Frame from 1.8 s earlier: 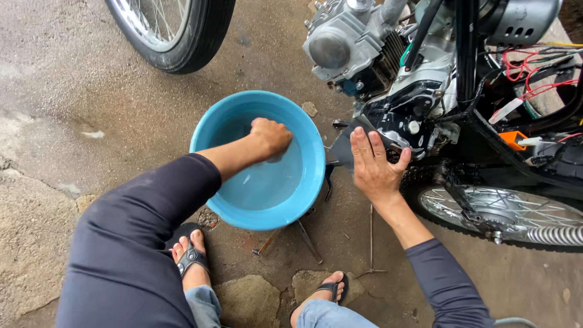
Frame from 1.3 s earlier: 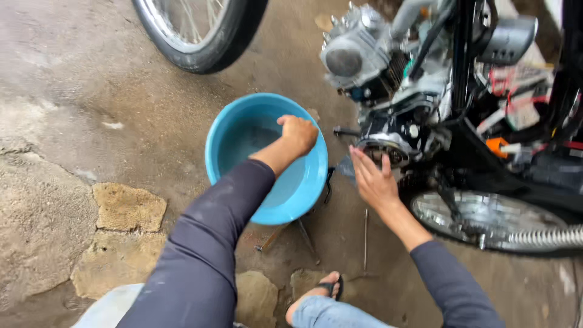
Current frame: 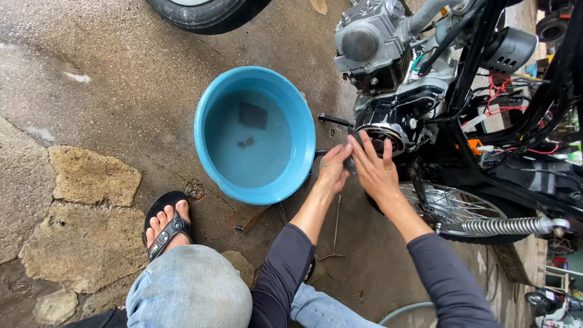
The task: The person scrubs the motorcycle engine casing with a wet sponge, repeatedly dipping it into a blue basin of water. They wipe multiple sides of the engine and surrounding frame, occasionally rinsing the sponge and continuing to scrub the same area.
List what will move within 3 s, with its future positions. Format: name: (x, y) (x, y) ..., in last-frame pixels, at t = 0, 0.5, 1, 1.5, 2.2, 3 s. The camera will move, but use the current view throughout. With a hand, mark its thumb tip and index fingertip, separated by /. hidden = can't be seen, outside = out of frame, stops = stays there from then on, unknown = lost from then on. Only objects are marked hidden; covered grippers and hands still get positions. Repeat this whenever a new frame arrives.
dark gray scrubbing pad: (351, 153) (339, 140) (352, 118) (344, 128) (349, 127) (367, 122)
left hand: (350, 145)/(346, 143) (328, 132)/(327, 133) (366, 112)/(361, 114) (359, 122)/(353, 127) (368, 122)/(359, 125) (388, 121)/(381, 118)
right hand: (362, 160)/(349, 143) (389, 161)/(389, 139) (405, 108)/(442, 84) (400, 105)/(436, 79) (411, 105)/(437, 78) (412, 106)/(438, 78)

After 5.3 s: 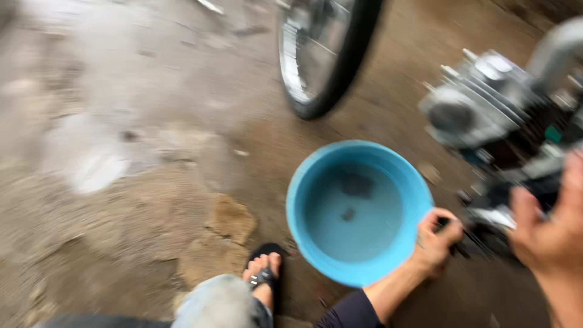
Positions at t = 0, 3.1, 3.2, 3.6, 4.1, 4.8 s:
dark gray scrubbing pad: (442, 224) hidden (485, 212) (478, 192) (475, 199) (503, 217)
left hand: (460, 226)/(455, 222) (470, 202)/(492, 195) (501, 227)/(529, 224) (471, 210)/(485, 197) (469, 211)/(486, 198) (501, 234)/(503, 204)
right hand: (523, 190)/(569, 153) (550, 222)/(550, 193) outside (553, 207)/outside (543, 207)/outside (535, 203)/(580, 171)

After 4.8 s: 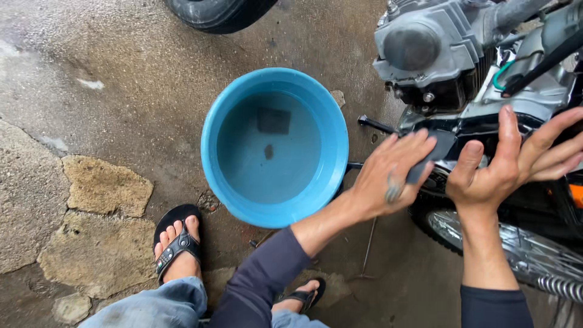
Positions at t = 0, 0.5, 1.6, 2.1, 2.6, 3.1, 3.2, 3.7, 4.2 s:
dark gray scrubbing pad: (433, 151) (477, 132) (432, 155) (310, 132) (487, 138) (479, 127) (522, 116) (539, 140) (461, 163)
left hand: (429, 168)/(434, 139) (472, 159)/(478, 126) (419, 167)/(432, 150) (309, 138)/(310, 134) (476, 161)/(506, 109) (476, 136)/(495, 112) (498, 144)/(528, 113) (486, 162)/(560, 128) (438, 183)/(465, 159)
right hand: (475, 143)/(499, 104) (497, 152)/(519, 107) (502, 144)/(524, 108) (516, 148)/(546, 118) (524, 145)/(545, 123) (550, 169)/(579, 132) (544, 158)/(575, 133) (557, 187)/outside (569, 188)/outside

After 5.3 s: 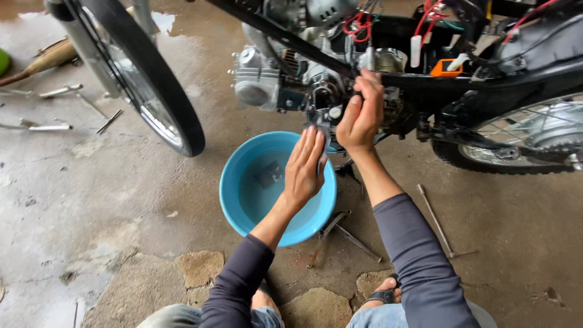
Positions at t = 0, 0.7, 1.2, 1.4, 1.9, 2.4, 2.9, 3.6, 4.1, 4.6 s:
dark gray scrubbing pad: (322, 137) (323, 153) (335, 146) (319, 148) (354, 156) (368, 140) (373, 145) (374, 147) (366, 128) (375, 133)
left hand: (325, 154)/(324, 133) (324, 166)/(336, 158) (311, 160)/(340, 154) (277, 179)/(299, 165) (276, 201)/(270, 208) (364, 134)/(368, 137) (369, 129)/(373, 118) (376, 127)/(378, 121) (375, 128)/(378, 119) (368, 128)/(379, 114)
right hand: (359, 98)/(356, 79) (390, 167)/(404, 146) (317, 163)/(345, 150) (314, 158)/(342, 146) (321, 144)/(360, 145) (344, 145)/(376, 141) (357, 147)/(378, 141) (371, 155)/(374, 142) (365, 140)/(360, 136) (375, 140)/(366, 137)

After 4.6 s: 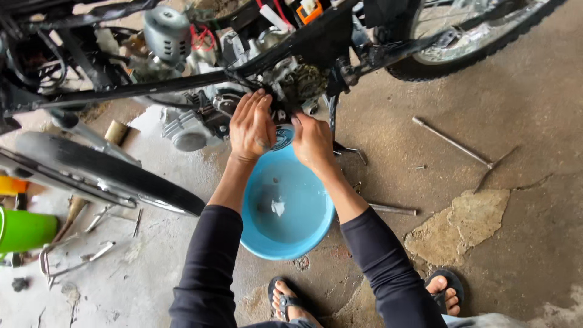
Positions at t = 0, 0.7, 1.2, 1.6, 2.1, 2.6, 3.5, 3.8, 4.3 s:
dark gray scrubbing pad: (293, 111) (286, 115) (277, 116) (287, 113) (307, 112) stops
left hand: (268, 115)/(271, 97) (260, 120)/(263, 95) (260, 127)/(264, 97) (259, 122)/(263, 98) (257, 122)/(264, 104) (258, 122)/(265, 108) (255, 121)/(263, 105) stops
right hand: (296, 118)/(291, 119) (288, 121)/(282, 124) (280, 116)/(269, 106) (297, 120)/(281, 108) (300, 110)/(294, 107) (290, 103)/(294, 106) (292, 103)/(297, 108) stops

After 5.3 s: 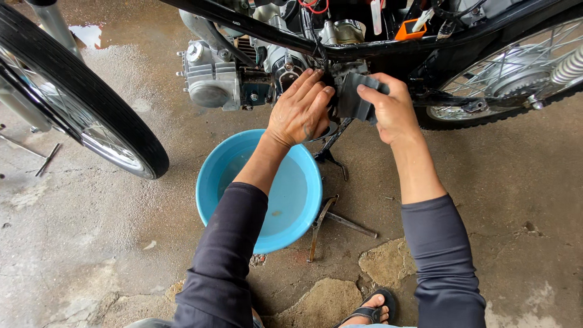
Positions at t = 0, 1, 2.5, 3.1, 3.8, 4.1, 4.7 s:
dark gray scrubbing pad: (358, 97) (339, 100) (360, 209) (383, 172) (372, 160) (385, 153) (397, 122)
left hand: (328, 107)/(332, 90) (335, 115)/(330, 96) (335, 185)/(324, 187) outside outside outside outside
right hand: (356, 90)/(358, 82) (322, 101)/(338, 81) (337, 181)/(320, 173) (368, 161)/(383, 154) (356, 143)/(362, 131) (370, 135)/(375, 116) (390, 99)/(391, 110)

